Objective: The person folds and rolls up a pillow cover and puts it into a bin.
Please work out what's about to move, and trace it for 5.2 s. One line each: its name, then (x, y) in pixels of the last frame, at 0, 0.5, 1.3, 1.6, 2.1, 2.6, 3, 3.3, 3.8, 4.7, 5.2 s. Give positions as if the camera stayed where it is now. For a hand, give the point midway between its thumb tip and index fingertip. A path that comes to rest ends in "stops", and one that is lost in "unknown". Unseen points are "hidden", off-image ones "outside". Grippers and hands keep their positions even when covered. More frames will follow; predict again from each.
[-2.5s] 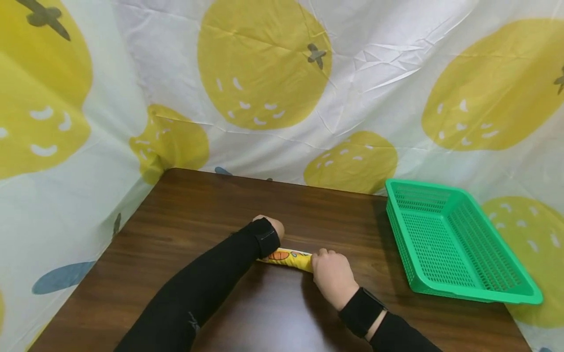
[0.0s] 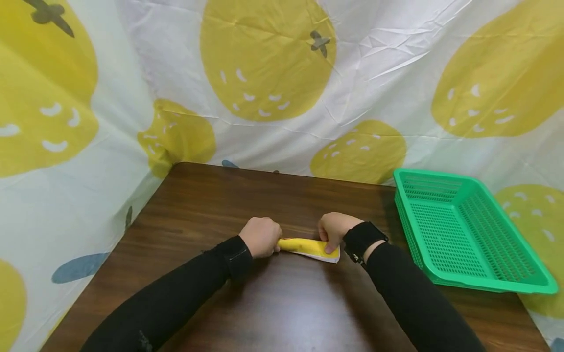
yellow pillow cover: (301, 246) (299, 243) (299, 244) (299, 245) (306, 247) (326, 257) (340, 250) (383, 209) (488, 160) (428, 227) (424, 235)
left hand: (272, 241) (273, 239) (280, 242) (280, 244) (276, 240) (268, 240) (270, 242) (271, 243) (276, 246) (284, 257) (282, 257)
right hand: (321, 242) (317, 241) (308, 245) (305, 241) (312, 250) (323, 256) (335, 250) (373, 212) (465, 168) (414, 224) (410, 232)

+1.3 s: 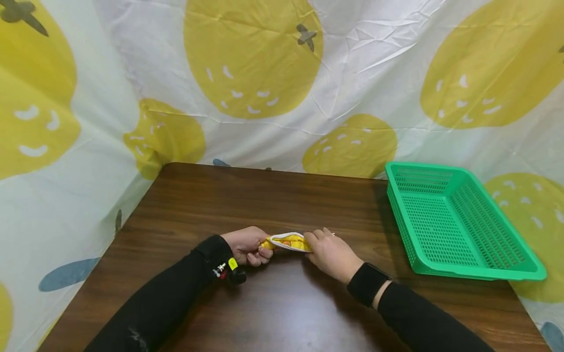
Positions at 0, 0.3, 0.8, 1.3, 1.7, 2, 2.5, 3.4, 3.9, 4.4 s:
yellow pillow cover: (293, 242) (293, 242) (299, 245) (320, 253) (333, 246) (374, 203) (476, 151) (420, 220) (416, 227) hidden
left hand: (273, 240) (273, 242) (270, 238) (261, 239) (263, 240) (264, 241) (269, 245) (277, 255) stops
right hand: (302, 242) (298, 239) (306, 247) (316, 253) (328, 246) (364, 207) (454, 159) (406, 217) (403, 225) unknown

